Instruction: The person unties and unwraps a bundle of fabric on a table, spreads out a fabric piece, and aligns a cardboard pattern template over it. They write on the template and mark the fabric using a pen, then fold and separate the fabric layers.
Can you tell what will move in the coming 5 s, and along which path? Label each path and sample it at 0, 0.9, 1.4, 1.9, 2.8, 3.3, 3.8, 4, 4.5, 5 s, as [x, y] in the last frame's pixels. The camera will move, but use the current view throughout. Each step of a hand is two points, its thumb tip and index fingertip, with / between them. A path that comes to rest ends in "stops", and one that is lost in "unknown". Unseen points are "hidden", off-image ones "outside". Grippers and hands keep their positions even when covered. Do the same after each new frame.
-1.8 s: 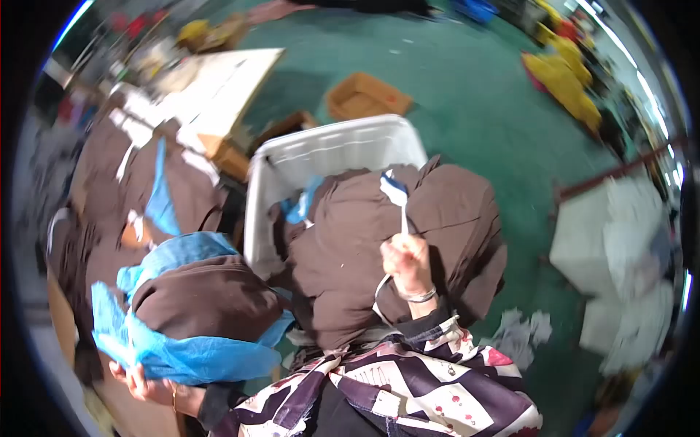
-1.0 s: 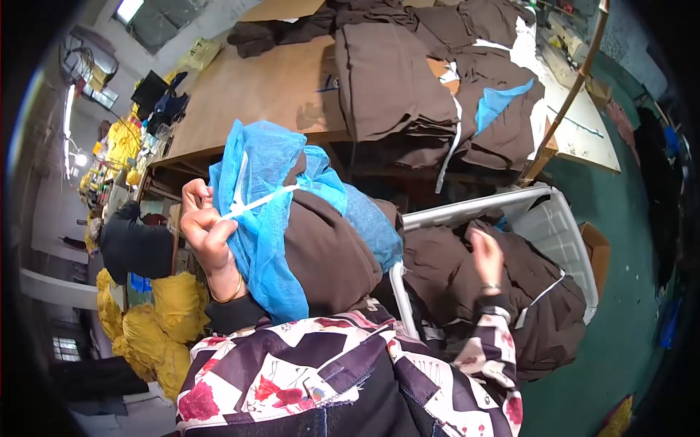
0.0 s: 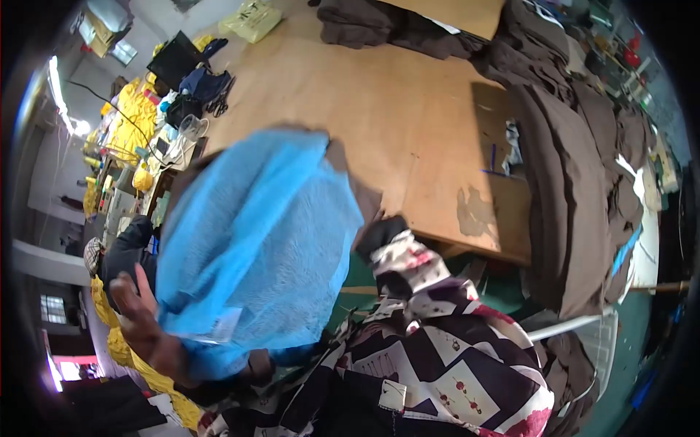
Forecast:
large brown fabric panel stack: [279, 235] [365, 178] [382, 166] [348, 169] [345, 149] [351, 153] [344, 156] stops
small brown fabric piece stack: hidden hidden hidden [327, 123] [309, 88] [318, 92] [313, 96] stops
folded brown fabric panel stack: hidden hidden hidden [317, 221] [309, 161] [324, 168] [309, 173] stops
blue mesh fabric sheet: [260, 246] [357, 119] [356, 93] [303, 90] [289, 77] stops
white and navy tie strip: [208, 333] [376, 105] [370, 78] [351, 97] [343, 90] [329, 67] [324, 103] [342, 118] [315, 93] [312, 82]
left hand: [176, 324]/[163, 318] [313, 122]/[307, 113] [318, 140]/[329, 143] [272, 186]/[282, 190] [314, 88]/[300, 72] [315, 86]/[312, 79] [253, 87]/[254, 90] [252, 118]/[257, 115] [219, 83]/[221, 85] [247, 56]/[245, 63]
right hand: [404, 163]/[392, 171] [402, 146]/[403, 155] [347, 108]/[365, 110] [260, 134]/[272, 127] [326, 43]/[322, 51] outside [324, 73]/[336, 72] [355, 83]/[364, 81] [328, 65]/[333, 54] [273, 54]/[277, 51]

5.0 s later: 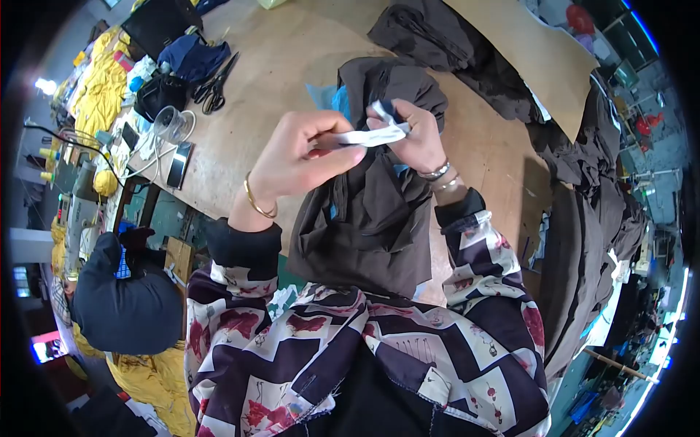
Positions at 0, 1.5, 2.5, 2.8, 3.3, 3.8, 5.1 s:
large brown fabric panel stack: [366, 202] [366, 202] [366, 202] [366, 202] [368, 230] hidden hidden
small brown fabric piece stack: [377, 180] [377, 180] [377, 180] [377, 180] [390, 170] [401, 159] [519, 244]
folded brown fabric panel stack: [361, 268] [361, 268] [361, 268] [361, 268] [363, 270] [443, 188] [443, 188]
white and navy tie strip: [374, 131] [451, 150] [312, 135] [299, 157] [292, 166] stops
left hand: [356, 141]/[341, 147] [467, 148]/[469, 146] [200, 125]/[209, 123] [215, 189]/[218, 184] [325, 203]/[327, 208] [367, 212]/[354, 205] [521, 190]/[521, 185]
right hand: [377, 120]/[381, 113] [549, 168]/[541, 172] [580, 156]/[570, 154] [526, 189]/[532, 191] [422, 230]/[424, 239] [395, 220]/[424, 231] [512, 323]/[520, 308]

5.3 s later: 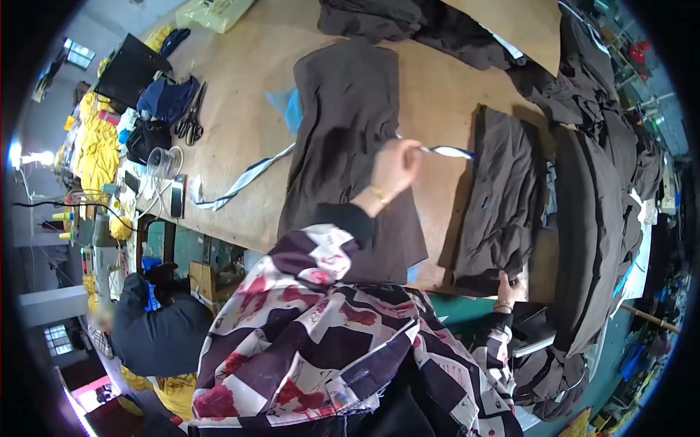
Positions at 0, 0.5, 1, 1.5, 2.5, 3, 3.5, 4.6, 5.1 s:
folded brown fabric panel stack: [345, 158] [344, 171] [335, 174] [348, 173] [364, 168] [364, 175] [358, 170] [371, 134] [358, 156]
left hand: [413, 153]/[414, 143] [349, 169]/[344, 165] [376, 279]/[378, 272] [299, 240]/[291, 242] [293, 227]/[291, 220] [299, 233]/[299, 234] [306, 238]/[304, 232] [346, 209]/[348, 193] [327, 255]/[336, 250]
right hand: [505, 272]/[519, 273] [423, 232]/[432, 218] [394, 240]/[396, 225] [385, 249]/[405, 233] [363, 225]/[374, 208] [401, 219]/[418, 204] [395, 177]/[409, 176] [385, 219]/[388, 214] [367, 222]/[367, 218]

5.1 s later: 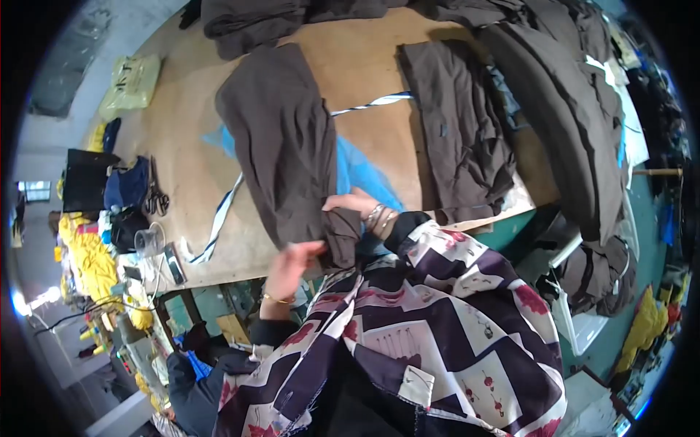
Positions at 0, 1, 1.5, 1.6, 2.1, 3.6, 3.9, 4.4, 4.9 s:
folded brown fabric panel stack: [287, 153] [418, 126] [454, 129] [455, 120] [444, 114] stops
left hand: [301, 253]/[311, 245] [369, 66]/[377, 66] [302, 168]/[297, 163] [279, 200]/[269, 198] [299, 209]/[289, 212] [288, 214]/[282, 221] [288, 219]/[280, 223] [299, 214]/[291, 218] [230, 208]/[224, 196]
right hand: [323, 206]/[324, 204] [548, 216]/[519, 142] [518, 192]/[528, 174] [505, 174]/[511, 152] [370, 170]/[377, 156] [516, 119]/[518, 123] [509, 130]/[514, 129] [533, 127]/[537, 132] [254, 153]/[251, 156]

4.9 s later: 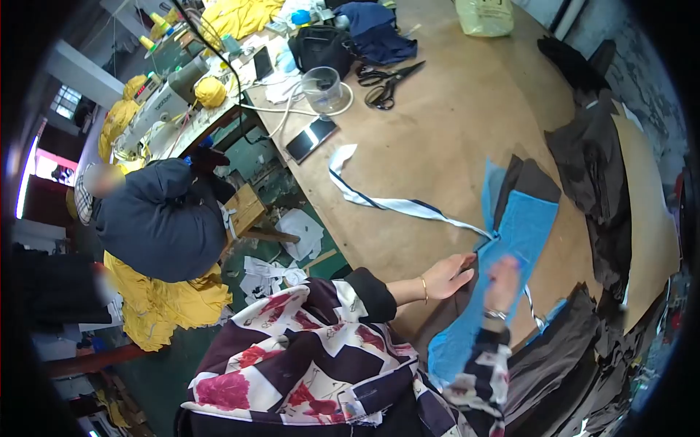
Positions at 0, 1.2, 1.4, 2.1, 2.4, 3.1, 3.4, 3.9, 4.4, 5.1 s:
large brown fabric panel stack: [492, 262] [492, 262] [492, 262] [492, 262] [492, 262] [492, 262] [492, 262] [492, 262] [492, 262] [502, 252]
blue mesh fabric sheet: [505, 268] [505, 268] [505, 268] [505, 268] [505, 268] [505, 268] [496, 271] [504, 263] [522, 297] [527, 145]
pair of blue pens: hidden [399, 168] [387, 149] [320, 75] hidden hidden hidden hidden hidden hidden
left hand: [466, 273]/[471, 256] [398, 183]/[395, 183] [390, 159]/[390, 160] [317, 73]/[314, 70] [347, 105]/[348, 101] [474, 233]/[468, 230] [480, 232]/[477, 225] [500, 231]/[500, 226] [525, 292]/[538, 282] [475, 247]/[470, 236]
right hand: [511, 272]/[507, 270] [410, 160]/[387, 152] [421, 163]/[402, 156] [471, 259]/[459, 250] [465, 264]/[458, 256] [456, 317]/[473, 315] [462, 314]/[467, 316] [482, 292]/[496, 290] [547, 332]/[545, 329] [491, 241]/[513, 240]

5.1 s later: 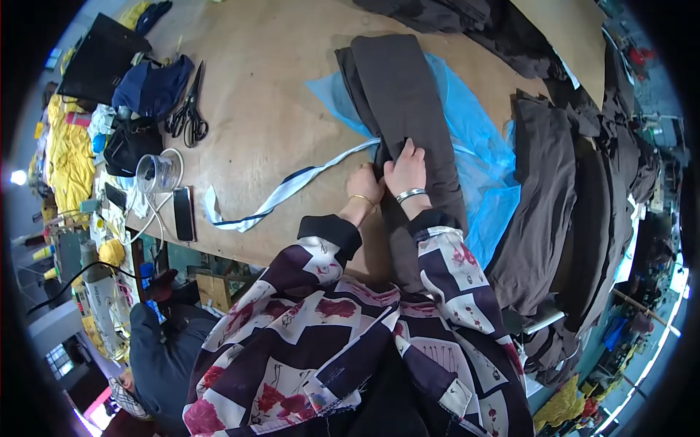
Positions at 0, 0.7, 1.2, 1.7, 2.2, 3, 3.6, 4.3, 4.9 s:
large brown fabric panel stack: [416, 153] [391, 152] [371, 154] [370, 154] [414, 179] [448, 155] [546, 107] outside [359, 174]
left hand: [385, 174]/[373, 167] [322, 76]/[310, 71] [286, 160]/[261, 151] [275, 161]/[258, 158] [365, 279]/[365, 264] [376, 72]/[364, 83] outside unknown
right hand: [391, 159]/[412, 137] [466, 187]/[456, 181] [407, 206]/[415, 194] [403, 214]/[423, 195] [432, 217]/[453, 199] [426, 245]/[429, 225] [673, 224]/[681, 202] unknown

